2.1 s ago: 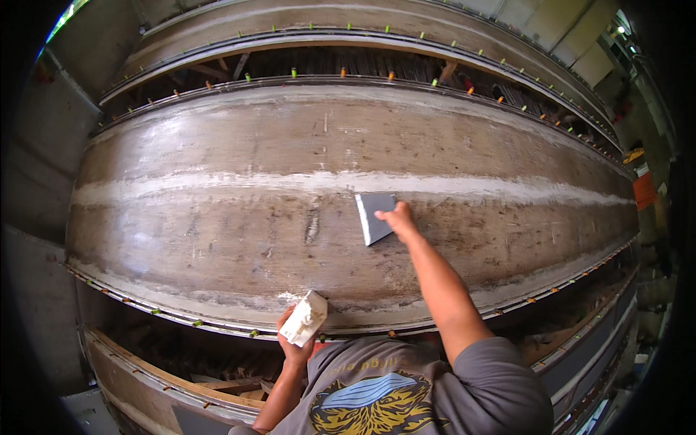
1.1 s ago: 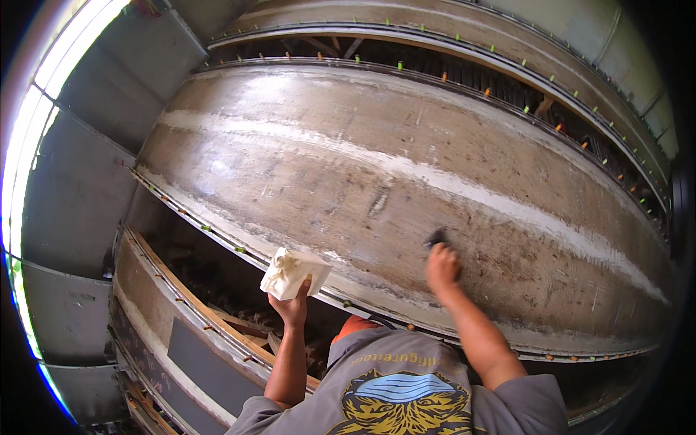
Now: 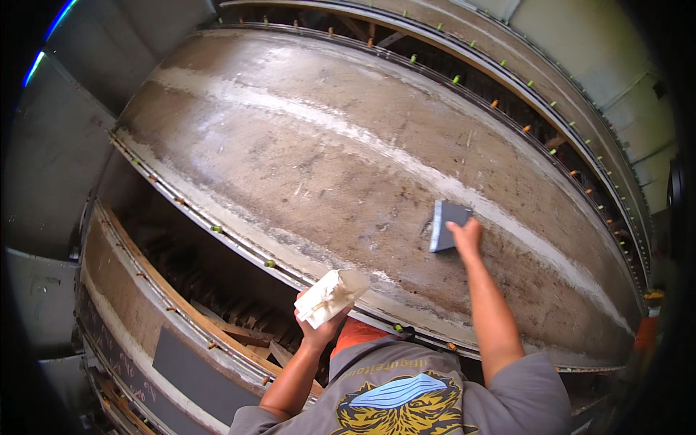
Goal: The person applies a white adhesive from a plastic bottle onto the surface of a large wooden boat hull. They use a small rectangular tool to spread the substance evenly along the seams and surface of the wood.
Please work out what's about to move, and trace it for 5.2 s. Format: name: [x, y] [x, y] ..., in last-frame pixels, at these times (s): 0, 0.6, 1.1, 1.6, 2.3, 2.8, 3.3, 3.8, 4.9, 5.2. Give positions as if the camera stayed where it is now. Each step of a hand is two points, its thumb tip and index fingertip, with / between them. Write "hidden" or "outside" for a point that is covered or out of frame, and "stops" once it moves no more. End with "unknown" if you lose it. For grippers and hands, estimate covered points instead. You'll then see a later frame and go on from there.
white plastic glue bottle: [331, 298] [377, 290] [512, 299] [526, 303] [535, 280] [528, 290] [513, 295] [476, 272] [467, 282] [457, 284]
gray rectangular scraper: [449, 224] [522, 261] [542, 313] [540, 317] [539, 316] [537, 316] [541, 305] [503, 289] [505, 254] [531, 260]
left hand: [350, 305]/[331, 289] [392, 303]/[378, 284] [506, 315]/[509, 285] [521, 317]/[528, 296] [532, 290]/[539, 270] [524, 303]/[531, 282] [509, 312]/[507, 286] [478, 291]/[475, 264] [469, 301]/[464, 273] [459, 303]/[451, 277]
right hand: [444, 223]/[448, 220] [523, 262]/[528, 262] [543, 315]/[546, 317] [541, 317]/[543, 320] [540, 317]/[541, 320] [538, 316]/[539, 320] [536, 314]/[541, 313] [501, 298]/[503, 296] [499, 264]/[508, 255] [524, 263]/[526, 261]

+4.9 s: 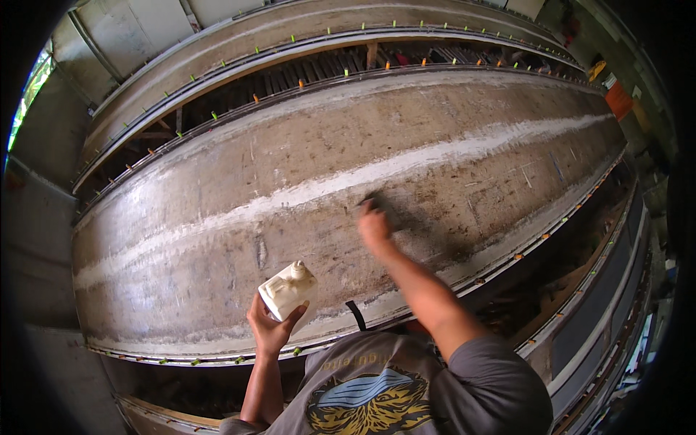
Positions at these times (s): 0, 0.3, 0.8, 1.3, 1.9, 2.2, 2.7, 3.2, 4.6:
white plastic glue bottle: [288, 291] [284, 299] [268, 308] [281, 318] [277, 320] [273, 316] [286, 311] [293, 310] [374, 288]
gray rectangular scraper: [369, 202] [402, 181] [325, 219] [377, 208] [348, 258] [335, 268] [353, 260] [463, 231] [391, 241]
left hand: [304, 305]/[282, 286] [299, 312]/[276, 296] [285, 321]/[261, 302] [294, 330]/[271, 312] [292, 331]/[267, 312] [287, 327]/[262, 308] [300, 323]/[276, 304] [309, 320]/[285, 303] [390, 296]/[363, 282]
right hand: [371, 216]/[373, 201] [396, 192]/[399, 186] [329, 218]/[334, 207] [378, 222]/[382, 210] [360, 266]/[353, 250] [343, 266]/[350, 257] [358, 256]/[365, 250] [461, 228]/[467, 223] [399, 233]/[405, 226]

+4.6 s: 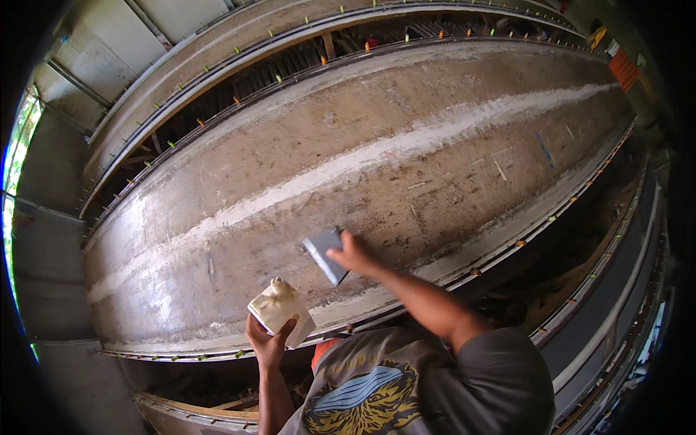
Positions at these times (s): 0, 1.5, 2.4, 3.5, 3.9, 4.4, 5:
white plastic glue bottle: [281, 311] [443, 216] [437, 210] [375, 220] [325, 256] [320, 259] [334, 276]
gray rectangular scraper: [327, 254] [507, 212] [504, 208] [451, 192] [432, 192] [381, 228] [455, 158]
left hand: [294, 320]/[272, 304] [451, 230]/[442, 202] [444, 223]/[436, 199] [384, 234]/[357, 217] [337, 268]/[315, 248] [331, 272]/[308, 251] [348, 284]/[323, 270]
right hand: [333, 247]/[345, 238] [511, 213]/[517, 213] [507, 208]/[512, 210] [453, 212]/[456, 200] [435, 212]/[438, 201] [384, 227]/[392, 217] [453, 171]/[458, 157]

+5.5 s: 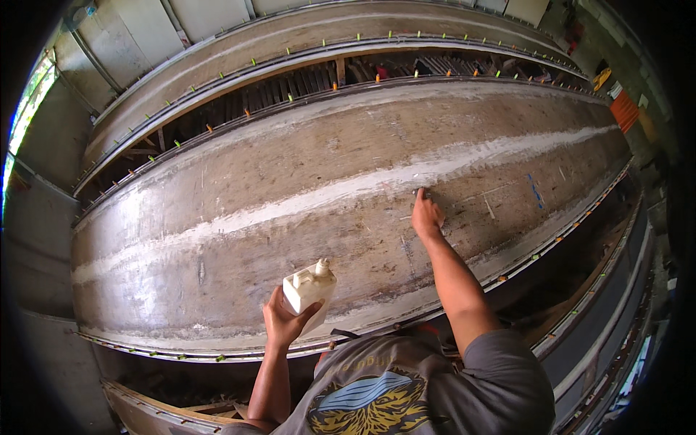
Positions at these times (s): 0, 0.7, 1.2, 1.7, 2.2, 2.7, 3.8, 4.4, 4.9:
white plastic glue bottle: [310, 293] [318, 294] [348, 290] [382, 296] [395, 298] [401, 291] [369, 303] [322, 331] [328, 317]
gray rectangular scraper: [420, 194] [452, 199] [436, 184] [421, 208] [415, 179] [419, 183] [465, 192] [336, 228] [370, 223]
left hand: [320, 303]/[298, 288] [332, 302]/[311, 286] [366, 297]/[341, 283] [398, 301]/[371, 290] [409, 307]/[382, 293] [413, 301]/[387, 287] [386, 307]/[358, 293] [339, 338]/[313, 323] [340, 326]/[318, 310]
right hand: [405, 208]/[409, 195] [447, 196]/[454, 189] [439, 184]/[441, 174] [436, 202]/[424, 201] [430, 181]/[425, 180] [432, 187]/[426, 183] [466, 185]/[469, 184] [341, 225]/[346, 216] [379, 216]/[383, 212]

